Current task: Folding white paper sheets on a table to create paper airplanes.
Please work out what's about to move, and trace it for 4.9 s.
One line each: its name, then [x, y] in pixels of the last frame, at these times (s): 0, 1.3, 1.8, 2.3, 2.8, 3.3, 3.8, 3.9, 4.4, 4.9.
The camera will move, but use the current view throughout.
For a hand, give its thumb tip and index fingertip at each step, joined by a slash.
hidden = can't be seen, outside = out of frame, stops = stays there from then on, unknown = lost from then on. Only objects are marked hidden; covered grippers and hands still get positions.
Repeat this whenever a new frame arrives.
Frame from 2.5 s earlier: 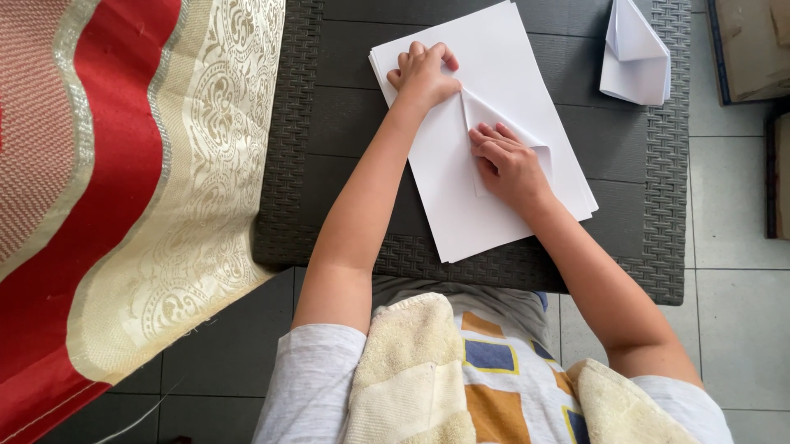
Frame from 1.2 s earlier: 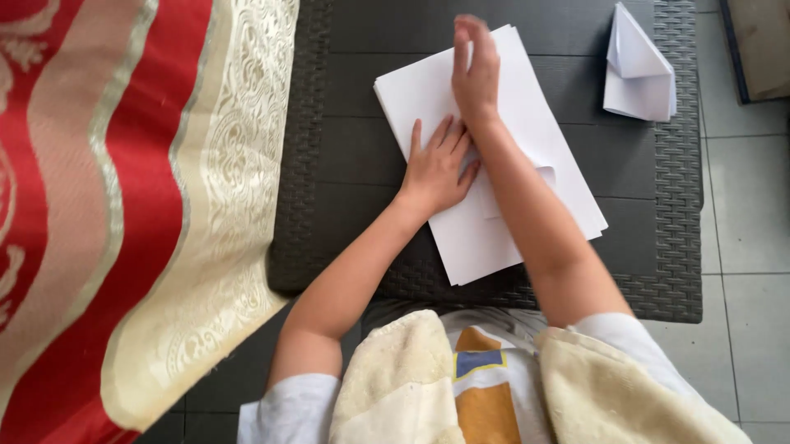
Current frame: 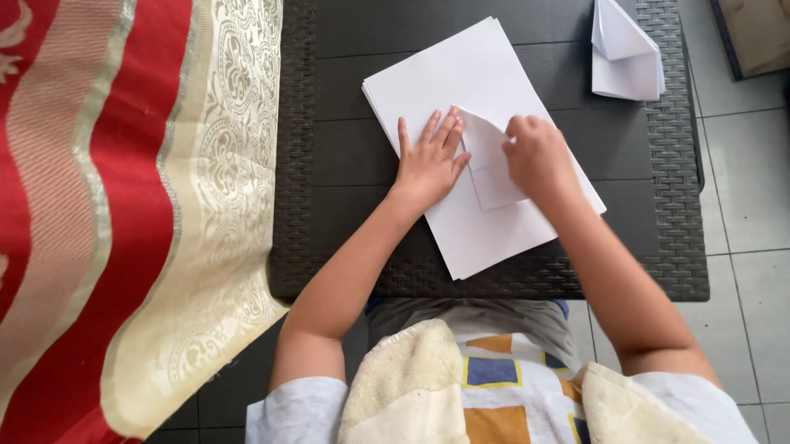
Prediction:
white folded paper airplane: [494, 163] [483, 148] [480, 149] [477, 153] [476, 155] [476, 152] [479, 152] [480, 152] [482, 159] [484, 151]
left hand: [470, 151]/[461, 124] [453, 105]/[456, 100] [437, 106]/[452, 93] [468, 126]/[451, 151] [476, 141]/[456, 159] [471, 143]/[461, 128] [487, 155]/[476, 119] [488, 155]/[476, 118] [557, 73]/[554, 55] [548, 95]/[550, 82]
right hand: [506, 149]/[510, 138] [496, 185]/[476, 159] [493, 187]/[474, 162] [491, 187]/[473, 162] [497, 185]/[472, 158] [486, 192]/[472, 165] [485, 192]/[473, 168] [486, 192]/[474, 168] [489, 187]/[475, 163] [493, 189]/[476, 164]

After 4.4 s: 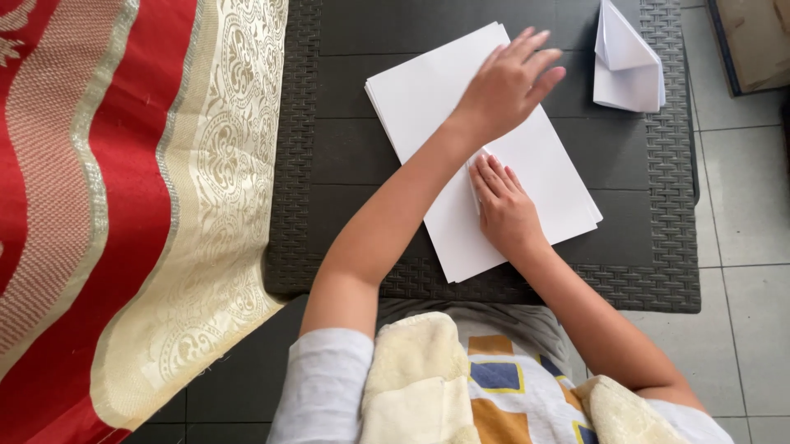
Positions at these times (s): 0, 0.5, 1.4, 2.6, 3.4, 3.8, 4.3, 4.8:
white folded paper airplane: [479, 164] [482, 158] [484, 161] [488, 169] [622, 65] stops
white paper sheet: [483, 149] [483, 149] [483, 149] [483, 149] [483, 149] [483, 149] [480, 170] [478, 183]
left hand: [555, 81]/[553, 63] [546, 102]/[549, 90] [531, 104]/[532, 72] [464, 38]/outside [401, 124]/[384, 89] [438, 206]/[408, 156] [439, 279]/[435, 274] [396, 213]/[388, 192]
right hand: [485, 191]/[472, 167] [489, 194]/[473, 168] [476, 213]/[472, 169] [486, 202]/[507, 167] [694, 81]/[714, 65] [522, 210]/[558, 156] [532, 284]/[523, 272] [564, 186]/[575, 202]

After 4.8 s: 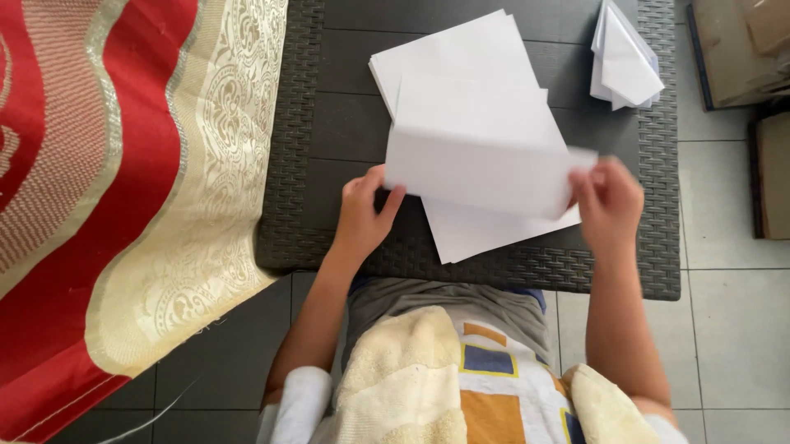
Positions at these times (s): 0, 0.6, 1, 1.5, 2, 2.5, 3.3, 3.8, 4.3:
white paper sheet: [481, 166] [475, 135] [475, 136] [478, 133] [481, 130] [495, 145] stops
left hand: [405, 187]/[396, 166] [417, 154]/[409, 127] [418, 152]/[409, 122] [415, 154]/[408, 128] [415, 154]/[410, 129] [466, 72]/[472, 73] [469, 76]/[475, 72] [470, 73]/[474, 79] [469, 74]/[473, 79]
right hand: [569, 172]/[578, 187] [534, 101]/[545, 80] [537, 99]/[545, 79] [541, 96]/[545, 79] [549, 85]/[550, 82] [563, 200]/[564, 203] stops

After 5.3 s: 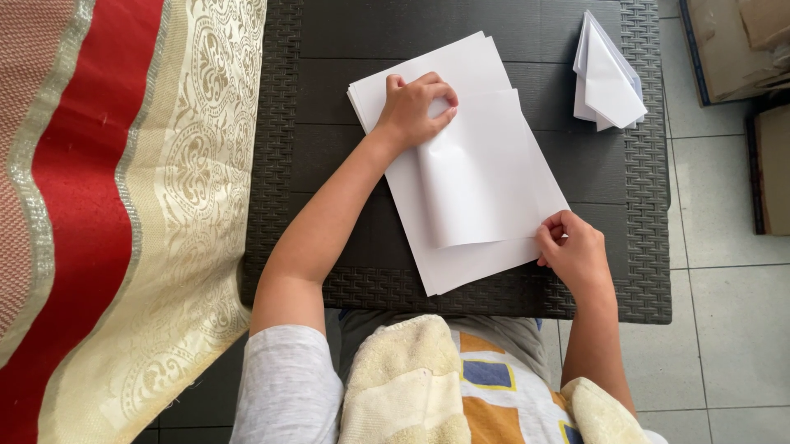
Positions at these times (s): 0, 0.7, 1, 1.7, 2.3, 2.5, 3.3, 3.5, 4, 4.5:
white paper sheet: [479, 168] [479, 169] [480, 168] [477, 168] [476, 167] [473, 173] [477, 247] [482, 241] [481, 208] [478, 202]
left hand: [454, 109]/[453, 113] [453, 114]/[453, 109] [453, 113]/[453, 107] [479, 176]/[497, 155] [459, 205]/[481, 178] [446, 278]/[468, 244] [427, 328]/[448, 267] [433, 290]/[452, 253] [443, 204]/[420, 187] [423, 211]/[429, 191]
right hand: [546, 232]/[542, 239] [540, 233]/[550, 219] [543, 236]/[500, 168] [538, 218]/[499, 176] [535, 206]/[496, 174] [535, 206]/[495, 175] [508, 340]/[507, 270] [505, 321]/[504, 271] [535, 225]/[549, 194] [535, 209]/[528, 190]

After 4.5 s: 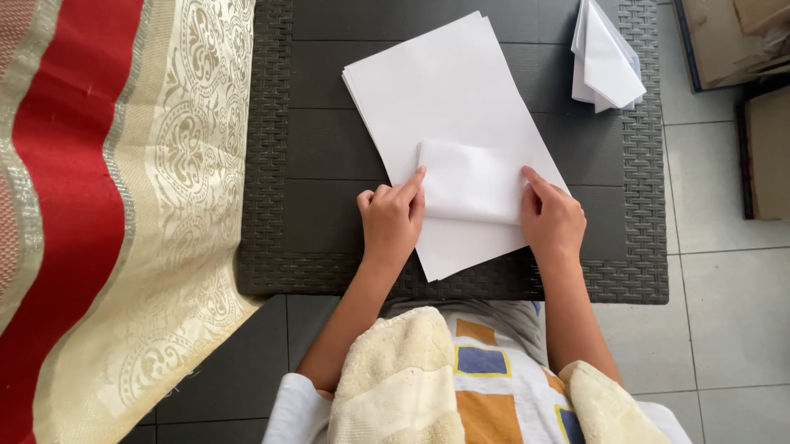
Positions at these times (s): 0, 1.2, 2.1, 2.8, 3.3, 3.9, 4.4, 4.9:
white paper sheet: [474, 183] [476, 183] [476, 186] [472, 187] [469, 189] [470, 186] [469, 190] [468, 216]
left hand: [419, 192]/[424, 172] [424, 197]/[422, 152] [423, 196]/[423, 156] [415, 213]/[419, 166] [413, 208]/[420, 156] [521, 281]/[497, 215] [452, 270]/[420, 217] [441, 284]/[437, 229]
right hand: [531, 190]/[524, 171] [535, 188]/[528, 169] [532, 192]/[525, 169] [524, 186]/[527, 173] [456, 206]/[457, 165] [486, 215]/[481, 176] [489, 211]/[480, 178] [484, 251]/[481, 210]

